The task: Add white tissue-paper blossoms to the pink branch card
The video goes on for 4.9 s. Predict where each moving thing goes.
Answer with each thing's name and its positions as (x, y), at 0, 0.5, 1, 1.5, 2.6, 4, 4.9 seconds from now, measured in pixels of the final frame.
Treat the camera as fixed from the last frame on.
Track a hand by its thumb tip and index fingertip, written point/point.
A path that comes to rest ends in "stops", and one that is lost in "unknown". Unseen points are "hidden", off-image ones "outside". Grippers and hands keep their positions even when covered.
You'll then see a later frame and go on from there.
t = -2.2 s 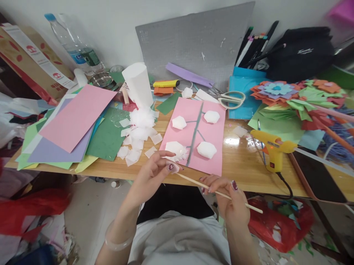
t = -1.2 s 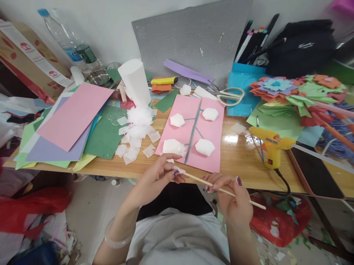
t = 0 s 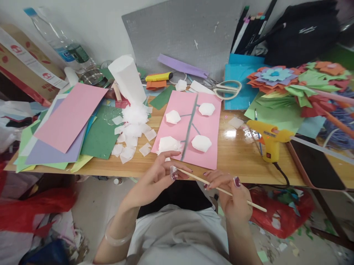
wooden stick: (221, 189) (229, 185) (222, 181) (209, 179) (198, 182) (209, 183) (207, 186)
small white tissue square: (173, 171) (157, 159) (167, 154) (168, 154) hidden hidden hidden
small white tissue square: (145, 149) (145, 149) (145, 149) (145, 149) (145, 149) (147, 150) (170, 161)
left hand: (178, 172)/(182, 157) (160, 160)/(152, 144) (167, 158)/(165, 158) (165, 160)/(165, 155) (158, 163)/(154, 154) (141, 151)/(134, 150) (167, 160)/(162, 148)
right hand: (235, 180)/(212, 188) (244, 176)/(220, 184) (227, 170)/(205, 176) (208, 170)/(191, 172) (195, 173)/(183, 175) (211, 178)/(199, 178) (214, 179)/(198, 183)

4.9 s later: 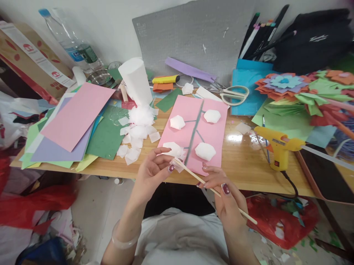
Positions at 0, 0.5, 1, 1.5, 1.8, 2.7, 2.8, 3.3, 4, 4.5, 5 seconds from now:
wooden stick: (216, 192) (230, 192) (225, 191) (227, 192) (229, 193) (237, 188) (238, 188) (213, 188) (204, 190) (208, 195) (222, 182)
small white tissue square: (177, 165) (175, 164) (177, 167) (178, 168) (180, 170) (168, 158) (171, 160) (171, 162) hidden hidden hidden
left hand: (175, 164)/(170, 151) (173, 162)/(167, 150) (177, 166)/(173, 152) (178, 166)/(178, 162) (183, 170)/(182, 167) (164, 160)/(164, 157) (165, 160)/(167, 161) (168, 163)/(173, 166) (168, 166)/(158, 150) (168, 167)/(152, 146) (162, 168)/(149, 149)
right hand: (222, 186)/(206, 189) (246, 184)/(221, 189) (241, 183)/(216, 189) (244, 183)/(220, 191) (245, 184)/(221, 193) (251, 179)/(228, 185) (251, 181)/(227, 185) (214, 180)/(197, 182) (202, 182)/(187, 180) (210, 187)/(193, 186) (225, 176)/(211, 174)

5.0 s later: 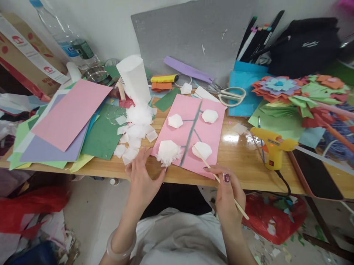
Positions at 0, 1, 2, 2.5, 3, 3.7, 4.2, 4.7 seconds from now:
wooden stick: (221, 182) (198, 203) (198, 197) (199, 196) (200, 194) (209, 198) (209, 182) (209, 183)
pink branch card with white blossoms: (192, 132) (201, 142) (193, 134) stops
left hand: (161, 168)/(148, 148) (154, 143)/(150, 130) (127, 152)/(126, 154) (131, 147)/(122, 136) (127, 141)/(126, 142) (125, 144)/(123, 147) (157, 158)/(157, 157) (163, 159)/(165, 162)
right hand: (224, 175)/(210, 174) (203, 199)/(194, 202) (202, 193)/(191, 193) unknown

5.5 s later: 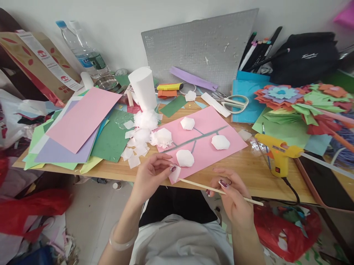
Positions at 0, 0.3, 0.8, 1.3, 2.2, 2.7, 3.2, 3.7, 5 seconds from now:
wooden stick: (222, 192) (221, 189) (220, 188) (218, 190) (212, 180) (190, 167) (184, 164) (180, 165) (170, 167)
small white tissue square: (175, 174) (176, 173) (174, 171) (173, 171) (159, 160) (156, 145) (158, 144) hidden hidden
left hand: (174, 167)/(170, 159) (177, 170)/(174, 159) (175, 170)/(173, 158) (175, 171)/(172, 157) (158, 159)/(152, 148) (155, 146)/(148, 137) (156, 145)/(150, 137) (162, 159)/(165, 159) (163, 162)/(169, 160)
right hand: (223, 181)/(216, 173) (225, 179)/(217, 172) (222, 178)/(217, 171) (220, 179)/(215, 171) (213, 170)/(208, 161) (187, 158)/(186, 147) (182, 157)/(179, 145) (180, 159)/(176, 147) (174, 162)/(164, 147)

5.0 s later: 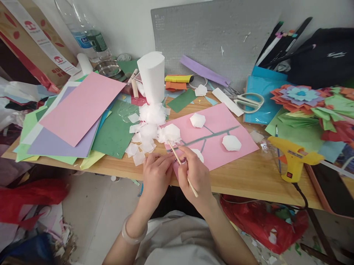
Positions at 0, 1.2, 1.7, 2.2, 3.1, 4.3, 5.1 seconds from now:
wooden stick: (183, 168) (212, 178) (220, 175) (219, 183) (233, 196) (242, 191) (248, 199)
pink branch card with white blossoms: (208, 137) (208, 137) (210, 140) (212, 146) (217, 146) stops
small white tissue square: (139, 158) (139, 158) (141, 160) (140, 157) (186, 173) (205, 209) (193, 193)
left hand: (171, 160)/(177, 159) (138, 159)/(141, 154) (134, 162)/(133, 164) (142, 156)/(137, 154) (184, 170)/(175, 152) (183, 199)/(183, 198) (188, 191)/(186, 191)
right hand: (186, 163)/(177, 146) (213, 170)/(216, 158) (221, 168)/(218, 157) (221, 176)/(215, 166) (234, 186)/(232, 172) (244, 182)/(246, 169) (251, 190)/(253, 175)

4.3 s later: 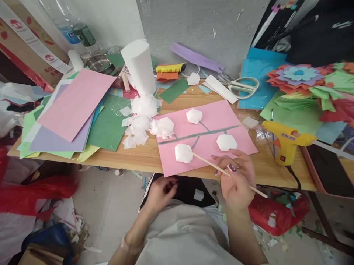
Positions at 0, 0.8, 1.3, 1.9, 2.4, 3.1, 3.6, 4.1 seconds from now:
wooden stick: (228, 174) (233, 181) (229, 183) (227, 181) (228, 182) (223, 177) (199, 151) (185, 148)
small white tissue square: (199, 195) (180, 178) (175, 163) (179, 163) (178, 165) (166, 155) (159, 130) (159, 128)
left hand: (178, 187)/(178, 186) (175, 177)/(174, 177) (175, 163)/(172, 152) (177, 165)/(177, 161) (179, 165)/(179, 153) (167, 156)/(163, 144) (152, 132)/(158, 128) (154, 130)/(161, 124)
right hand: (231, 166)/(233, 153) (236, 173)/(238, 158) (231, 174)/(230, 161) (230, 172)/(230, 159) (231, 173)/(229, 161) (228, 169)/(227, 156) (195, 141)/(198, 127) (182, 143)/(183, 125)

